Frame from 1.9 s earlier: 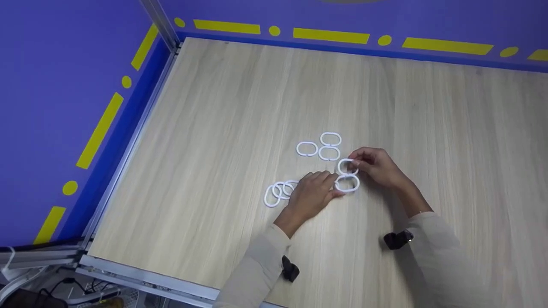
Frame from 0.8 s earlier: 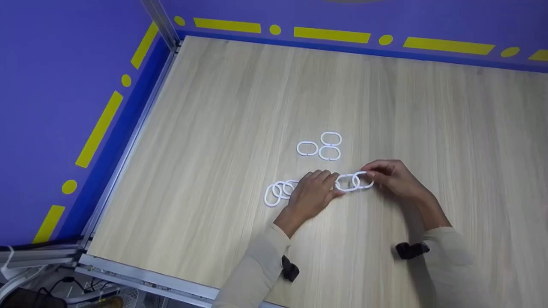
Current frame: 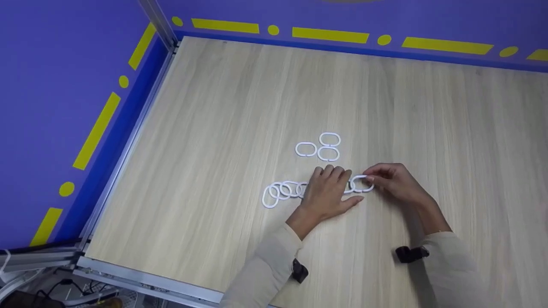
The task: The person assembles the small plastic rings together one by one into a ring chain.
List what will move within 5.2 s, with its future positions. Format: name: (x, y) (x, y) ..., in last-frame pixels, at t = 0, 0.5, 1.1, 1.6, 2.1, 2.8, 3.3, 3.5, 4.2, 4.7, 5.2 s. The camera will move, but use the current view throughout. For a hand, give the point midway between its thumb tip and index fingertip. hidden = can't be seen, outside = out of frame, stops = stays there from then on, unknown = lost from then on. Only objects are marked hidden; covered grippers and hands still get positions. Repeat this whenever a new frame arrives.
white plastic ring: (328, 153) (328, 153) (328, 153) (328, 153) (333, 155) (371, 171) (379, 171) (389, 174) (377, 188) (373, 189) (375, 178)
white plastic ring: (306, 149) (306, 149) (306, 149) (306, 149) (312, 148) (386, 153) stops
white plastic ring: (330, 139) (330, 139) (330, 139) (329, 139) (331, 140) (401, 143) stops
right hand: (367, 180) (369, 180) (365, 172) (334, 149) (334, 152) (402, 162) (385, 169) (393, 170) (380, 185) (379, 186) (382, 180)

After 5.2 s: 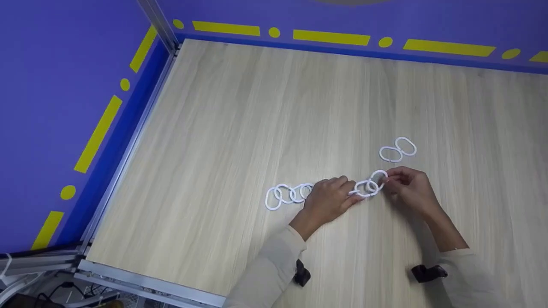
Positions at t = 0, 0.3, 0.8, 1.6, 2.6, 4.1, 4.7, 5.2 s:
white plastic ring chain: (320, 192) (322, 192) (324, 193) (327, 193) (329, 193) (329, 192) (330, 192) (335, 192)
white plastic ring: (390, 154) (390, 154) (390, 154) (390, 154) (390, 154) (383, 171) (388, 178) (400, 186)
left hand: (360, 197) (359, 197) (372, 190) (374, 192) stops
right hand: (384, 183) (387, 184) (386, 184) (388, 191) (392, 155) (384, 170) (389, 176) (402, 182)

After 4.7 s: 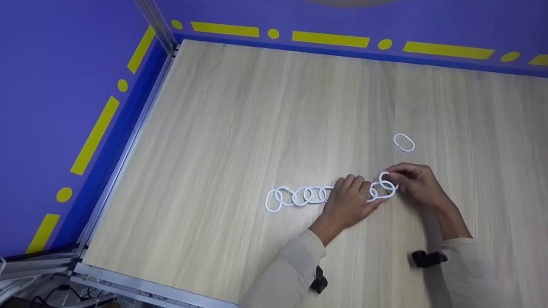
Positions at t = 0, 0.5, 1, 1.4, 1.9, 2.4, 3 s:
white plastic ring: (389, 181) (400, 189) (401, 191) stops
white plastic ring: (404, 142) (404, 142) (404, 142) (404, 142) (404, 142) (406, 150) (419, 179)
left hand: (376, 196) (376, 194) (392, 195) stops
right hand: (389, 178) (402, 184) (401, 185) (401, 187) (417, 148) (408, 147) (420, 175)

